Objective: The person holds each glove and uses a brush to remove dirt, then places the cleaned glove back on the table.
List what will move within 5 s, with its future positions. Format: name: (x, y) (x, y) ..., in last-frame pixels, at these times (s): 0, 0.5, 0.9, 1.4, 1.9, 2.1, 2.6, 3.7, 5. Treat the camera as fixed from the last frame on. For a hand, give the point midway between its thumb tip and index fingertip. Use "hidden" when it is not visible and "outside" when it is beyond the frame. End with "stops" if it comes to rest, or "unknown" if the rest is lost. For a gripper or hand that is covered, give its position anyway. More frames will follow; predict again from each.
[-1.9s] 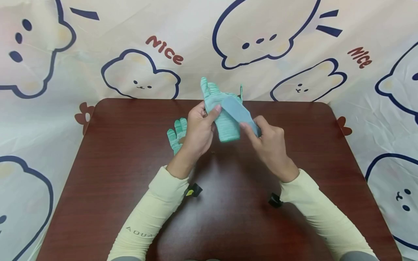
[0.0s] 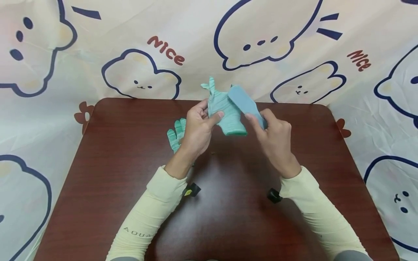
light blue cleaning brush: (247, 107) (243, 110) (238, 116) (251, 102) (246, 111) (242, 111) (252, 97) hidden (236, 114)

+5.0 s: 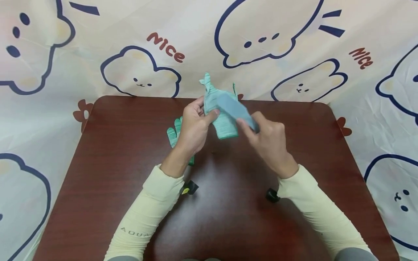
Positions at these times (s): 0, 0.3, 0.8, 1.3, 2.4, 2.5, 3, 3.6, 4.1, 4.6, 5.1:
light blue cleaning brush: (237, 112) (245, 101) (239, 110) (238, 111) (244, 101) (243, 100) (239, 105) (242, 99) (232, 109) (255, 91) (235, 111)
left hand: (214, 102) (214, 100) (211, 101) (212, 101) (213, 99) (214, 99) (213, 99) (211, 100) (213, 101) (207, 99) (202, 93)
right hand: (244, 120) (245, 115) (246, 117) (246, 121) (243, 114) (245, 111) (241, 116) (241, 112) (238, 119) (251, 104) (240, 124)

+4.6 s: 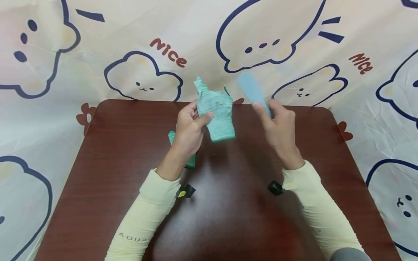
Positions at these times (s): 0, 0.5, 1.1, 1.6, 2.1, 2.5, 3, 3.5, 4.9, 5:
green striped knit glove: (217, 112) (215, 113) (221, 114) (222, 115) (221, 117) (222, 114) (222, 113) (214, 116) (238, 121) (237, 123)
light blue cleaning brush: (255, 95) (237, 114) (237, 116) (258, 99) (238, 114) (246, 102) (238, 109) (270, 89) (281, 96) (284, 95)
left hand: (208, 103) (204, 97) (216, 106) (216, 108) (219, 109) (216, 107) (216, 107) (210, 110) (220, 124) (222, 121)
right hand: (252, 108) (241, 128) (241, 129) (255, 113) (242, 126) (248, 116) (241, 121) (264, 108) (259, 114) (260, 113)

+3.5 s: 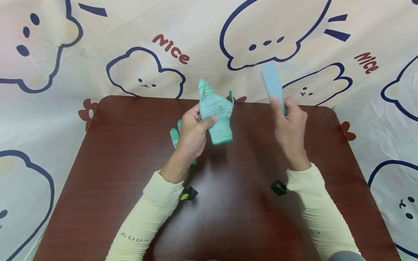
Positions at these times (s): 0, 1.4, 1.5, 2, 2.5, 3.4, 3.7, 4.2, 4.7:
green striped knit glove: (217, 114) (240, 120) (240, 121) (236, 117) (238, 119) (233, 114) stops
light blue cleaning brush: (274, 87) (285, 94) (288, 94) (278, 91) (244, 115) (259, 108) (252, 111) (265, 103) (252, 112)
left hand: (212, 108) (223, 122) (224, 119) (226, 113) (228, 108) stops
right hand: (268, 107) (262, 112) (263, 112) (265, 110) (247, 131) (258, 120) (254, 124) (261, 118) (253, 126)

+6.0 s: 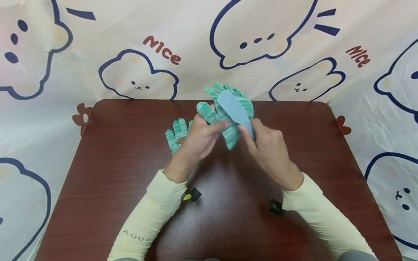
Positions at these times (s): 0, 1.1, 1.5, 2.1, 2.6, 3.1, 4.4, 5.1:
green striped knit glove: (229, 115) (231, 120) (227, 123) (240, 123) (250, 125) (246, 140) stops
green striped knit glove: (178, 138) (178, 138) (178, 138) (178, 138) (178, 138) (178, 138) (187, 142) (185, 144)
light blue cleaning brush: (236, 112) (264, 95) (236, 116) (271, 112) (268, 121) (259, 133) (243, 129) (244, 128)
left hand: (223, 111) (219, 117) (220, 120) (230, 110) (240, 114) (229, 126) (168, 139) (169, 141)
right hand: (241, 129) (260, 114) (241, 131) (251, 133) (255, 142) (251, 152) (240, 142) (239, 138)

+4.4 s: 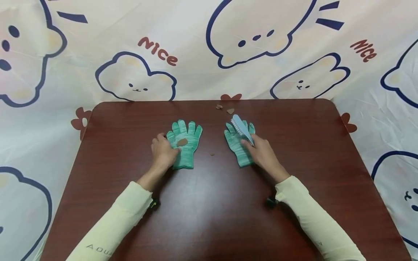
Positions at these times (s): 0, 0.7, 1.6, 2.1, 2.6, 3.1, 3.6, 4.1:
green striped knit glove: (185, 145) (183, 147) (183, 137) (189, 121) (184, 123) (182, 123) (179, 123) (178, 124)
light blue cleaning brush: (243, 130) (245, 129) (234, 121) (196, 125) (203, 115) (194, 118) (191, 118) (203, 110)
left hand: (167, 141) (168, 143) (169, 129) (179, 112) (171, 109) (170, 109) (167, 106) (165, 107)
right hand: (241, 143) (240, 139) (231, 135) (200, 141) (208, 132) (200, 135) (199, 136) (205, 129)

